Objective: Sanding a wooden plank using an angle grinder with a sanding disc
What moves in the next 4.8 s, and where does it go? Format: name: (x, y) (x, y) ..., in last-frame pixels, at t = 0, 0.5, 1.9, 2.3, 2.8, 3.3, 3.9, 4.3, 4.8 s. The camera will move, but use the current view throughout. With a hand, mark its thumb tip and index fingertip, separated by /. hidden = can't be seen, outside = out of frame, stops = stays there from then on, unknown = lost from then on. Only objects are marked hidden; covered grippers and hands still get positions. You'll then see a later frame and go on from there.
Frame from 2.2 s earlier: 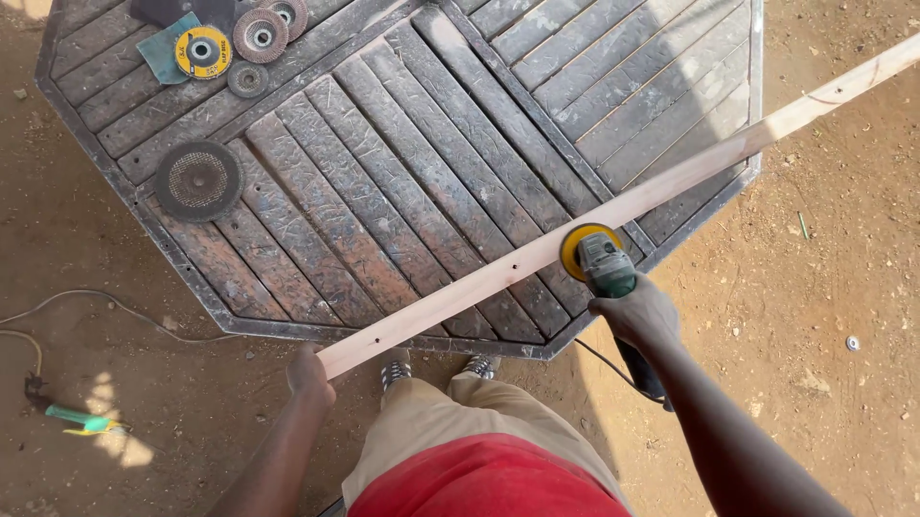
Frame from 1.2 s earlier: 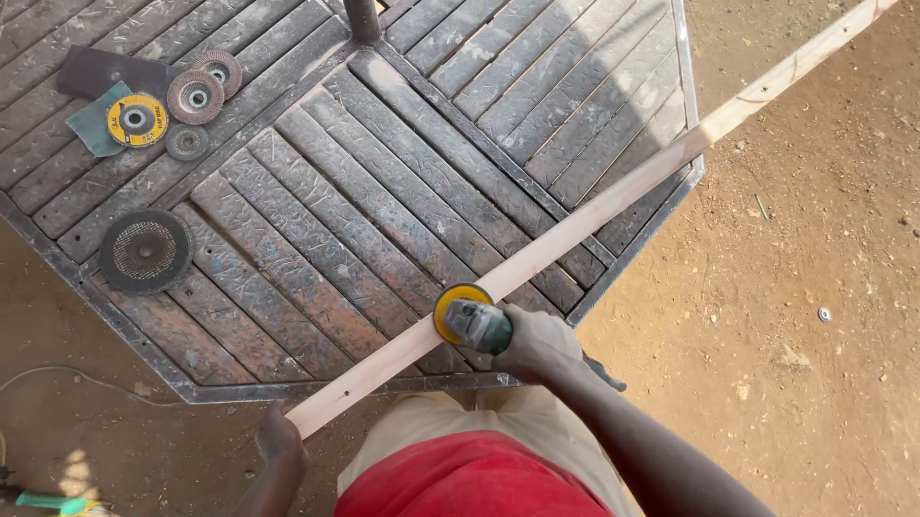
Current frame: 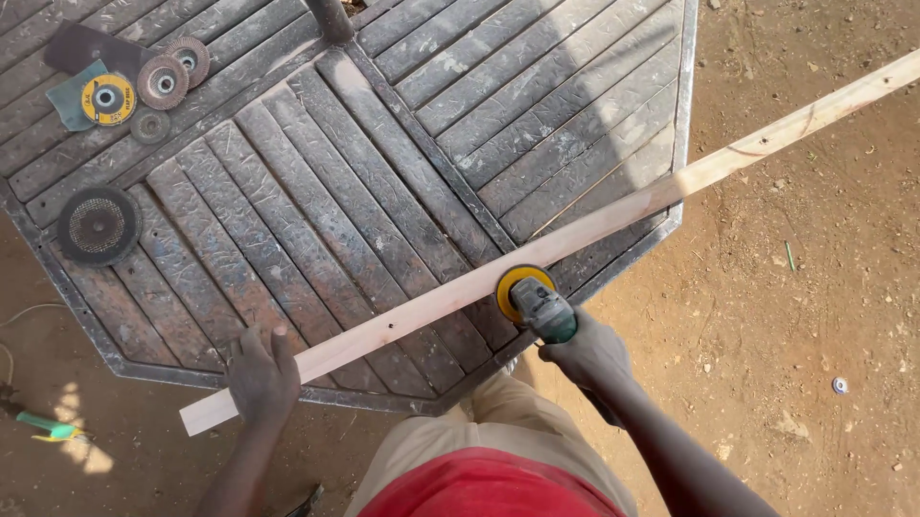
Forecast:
long pale wooden plank: (561, 243) (534, 256) (333, 357) (336, 356) (366, 343) (381, 338) (365, 344) (342, 351) (346, 351)
green angle grinder with yellow disc: (556, 325) (616, 355) (480, 331) (558, 303) (582, 275) (495, 339) (625, 285) (416, 382) (386, 386)
left hand: (280, 328)/(261, 331) (438, 313)/(436, 287) (281, 404)/(246, 369) (279, 404)/(257, 372) (280, 402)/(255, 369) (275, 407)/(246, 371) (279, 402)/(258, 367) (279, 407)/(253, 364) (275, 407)/(262, 365)
right hand: (544, 354)/(558, 321) (582, 370)/(598, 370) (464, 363)/(489, 336) (539, 335)/(566, 311) (569, 308)/(583, 285) (485, 356)/(508, 336) (605, 313)/(628, 295) (411, 417)/(434, 386) (377, 420)/(405, 387)

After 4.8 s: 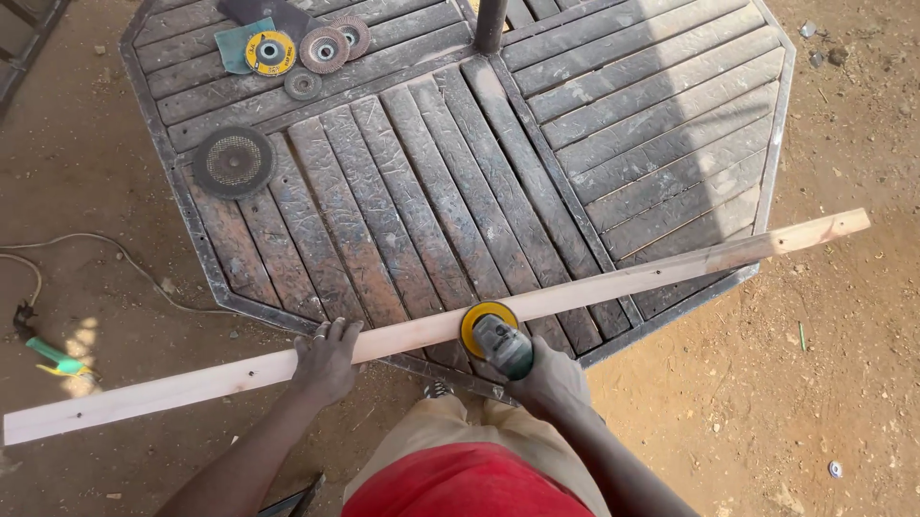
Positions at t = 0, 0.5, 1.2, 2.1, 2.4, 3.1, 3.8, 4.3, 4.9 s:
long pale wooden plank: (438, 327) (418, 332) (419, 332) (424, 332) (435, 329) (449, 327) (441, 326) (480, 317) (479, 319)
green angle grinder with yellow disc: (515, 356) (680, 302) (637, 298) (610, 337) (600, 343) (506, 348) (773, 290) (683, 314) (741, 293)
left hand: (363, 367)/(359, 324) (364, 362)/(350, 337) (354, 354)/(347, 340) (339, 371)/(318, 340) (342, 372)/(320, 340) (320, 375)/(310, 335) (318, 374)/(301, 334) (456, 304)/(453, 267) (565, 315)/(568, 288)
right hand: (507, 385)/(528, 362) (654, 325)/(670, 329) (617, 326)/(632, 319) (587, 360)/(614, 352) (576, 368)/(603, 354) (496, 377)/(523, 352) (744, 305)/(768, 311) (676, 338)/(687, 316) (734, 318)/(745, 304)

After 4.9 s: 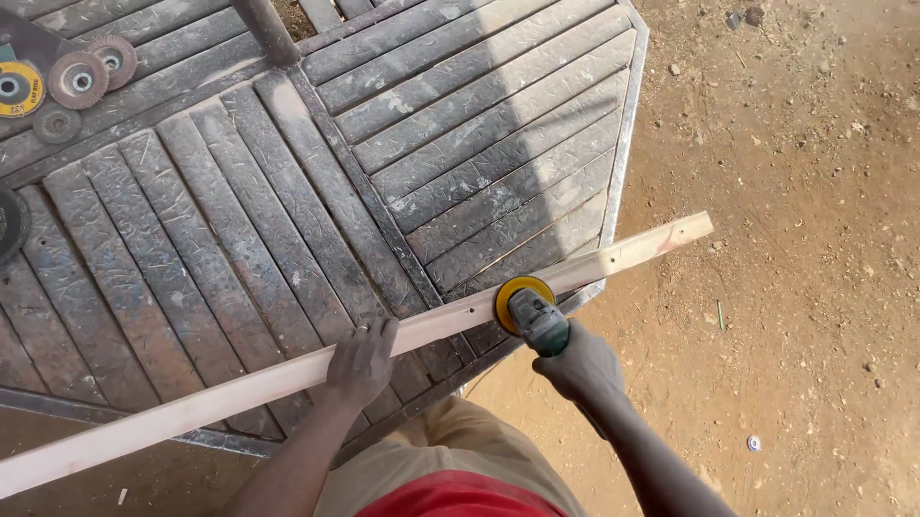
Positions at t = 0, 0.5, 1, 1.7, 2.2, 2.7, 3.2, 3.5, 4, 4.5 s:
long pale wooden plank: (273, 382) (180, 418) (181, 418) (218, 386) (232, 381) (246, 376) (258, 371) (241, 377) (216, 394) (201, 395)
green angle grinder with yellow disc: (548, 333) (622, 296) (491, 339) (545, 302) (571, 273) (660, 263) (597, 294) (633, 281) (524, 338) (464, 338)
left hand: (388, 360)/(390, 330) (294, 391)/(278, 354) (334, 312)/(325, 326) (352, 284)/(348, 324) (354, 291)/(350, 321) (355, 291)/(350, 322) (351, 293)/(345, 320) (349, 293)/(347, 317) (343, 293)/(345, 315) (337, 290)/(338, 316)
right hand: (533, 366)/(558, 342) (600, 323)/(619, 313) (487, 362)/(505, 337) (544, 329)/(549, 280) (558, 301)/(571, 281) (634, 282)/(652, 272) (582, 318)/(596, 294) (614, 304)/(630, 291) (511, 365)/(529, 326) (469, 356)/(483, 340)

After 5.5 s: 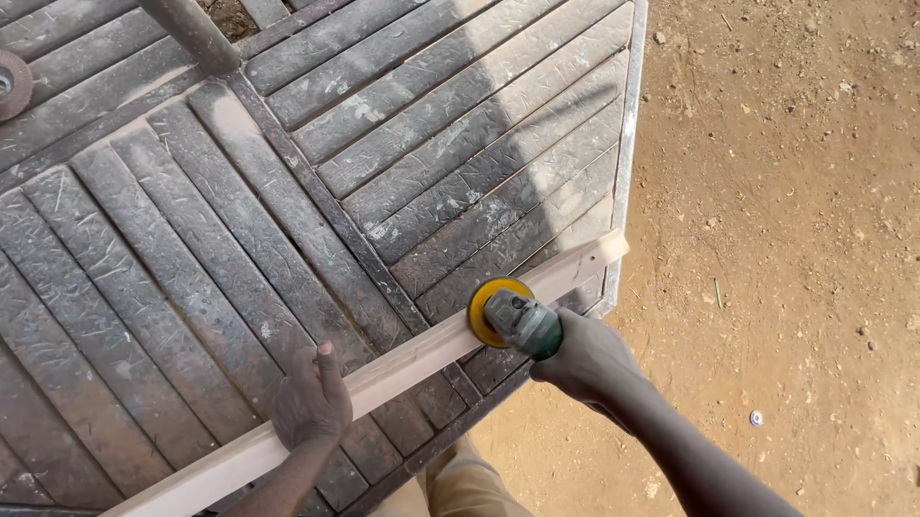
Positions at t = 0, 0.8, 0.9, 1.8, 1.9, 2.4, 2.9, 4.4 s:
long pale wooden plank: (187, 488) (195, 479) (203, 474) outside outside outside outside outside
green angle grinder with yellow disc: (539, 333) (697, 331) (689, 308) (488, 379) (562, 343) (405, 420) (404, 450) outside
left hand: (323, 348)/(325, 368) (329, 344)/(328, 368) (331, 344)/(328, 361) (288, 363)/(312, 354) (262, 390)/(278, 360) outside outside outside
right hand: (540, 375)/(551, 342) (665, 350)/(678, 345) (658, 331)/(675, 324) (481, 412)/(496, 374) (544, 382)/(564, 331) (396, 467)/(426, 429) (377, 489)/(417, 452) outside

